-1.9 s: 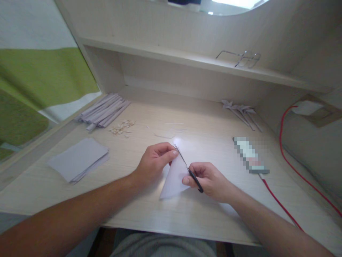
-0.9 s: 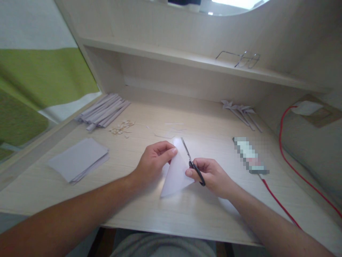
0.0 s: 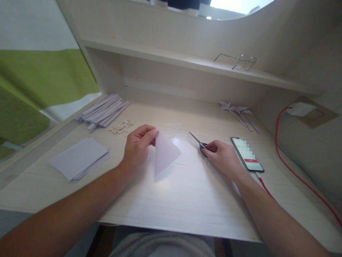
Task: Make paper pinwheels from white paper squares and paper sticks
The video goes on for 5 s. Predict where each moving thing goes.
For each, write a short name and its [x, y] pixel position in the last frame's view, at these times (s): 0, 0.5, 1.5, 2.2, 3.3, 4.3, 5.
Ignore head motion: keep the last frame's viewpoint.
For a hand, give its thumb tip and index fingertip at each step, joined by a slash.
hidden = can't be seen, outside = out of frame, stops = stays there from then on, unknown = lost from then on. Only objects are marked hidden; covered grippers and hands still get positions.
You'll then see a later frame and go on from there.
white paper square: [165, 153] [150, 134] [138, 123] [138, 123] [139, 123] [132, 119] [139, 124]
thin white paper trimmings: [173, 130] [173, 130] [173, 130] [173, 130] [173, 130] hidden [169, 143]
left hand: [158, 132]/[158, 137] [139, 116]/[138, 119] [124, 108]/[123, 112] [122, 107]/[124, 113] [124, 108]/[125, 114] [113, 105]/[115, 112] [123, 109]/[125, 115]
right hand: [204, 149]/[206, 150] [208, 148]/[209, 150] [177, 160]/[176, 163] [173, 158]/[167, 157] [173, 159]/[169, 161] [155, 136]/[157, 130] [174, 146]/[171, 142]

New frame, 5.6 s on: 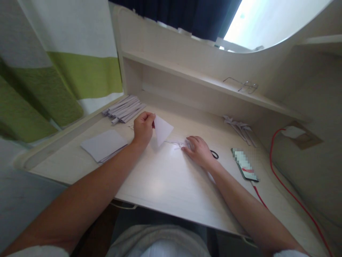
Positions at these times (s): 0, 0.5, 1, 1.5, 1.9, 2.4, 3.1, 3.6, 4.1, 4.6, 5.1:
white paper square: [162, 129] [165, 132] [187, 147] [189, 149] [188, 149] [189, 146] [192, 144] [190, 143] [189, 143] [190, 143] [195, 143]
left hand: [154, 115]/[155, 118] [160, 118]/[159, 122] [186, 139]/[183, 141] [187, 143]/[182, 151] [187, 144]/[182, 151] [187, 145]/[181, 153] [187, 147]/[180, 155] [187, 145]/[183, 141] [185, 145]/[182, 143] [185, 153]/[183, 146] [188, 150]/[185, 148]
right hand: [184, 147]/[186, 139] [185, 141]/[184, 138] [192, 148]/[191, 153] [196, 147]/[194, 152] [194, 149]/[193, 154] [193, 149]/[192, 154] [198, 145]/[195, 153] [197, 146]/[195, 154] [197, 147]/[194, 155] [198, 146]/[195, 154] [202, 144]/[196, 151]

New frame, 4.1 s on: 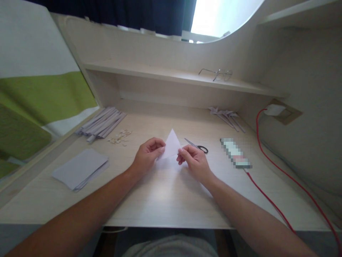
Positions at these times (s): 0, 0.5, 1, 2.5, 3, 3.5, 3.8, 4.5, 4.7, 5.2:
white paper square: [172, 146] [173, 146] [177, 145] [172, 154] [172, 155] [173, 154] [173, 160] stops
left hand: [167, 150]/[164, 147] [170, 157]/[167, 150] [172, 154]/[169, 151] [171, 152]/[171, 157] [170, 151]/[169, 156] [173, 157]/[172, 159] [170, 155]/[171, 152] [164, 149]/[165, 147] stops
right hand: [179, 149]/[179, 157] [180, 148]/[180, 155] [184, 144]/[181, 152] [177, 154]/[177, 155] [178, 154]/[171, 151] [177, 154]/[177, 156] [176, 157]/[176, 158] [178, 155]/[175, 150] [178, 161]/[173, 153] [175, 157]/[170, 151]

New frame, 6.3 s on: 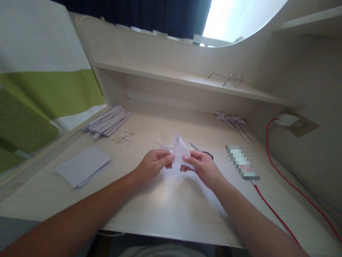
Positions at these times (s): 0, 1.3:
left hand: [175, 157]/[172, 167] [175, 157]/[175, 159]

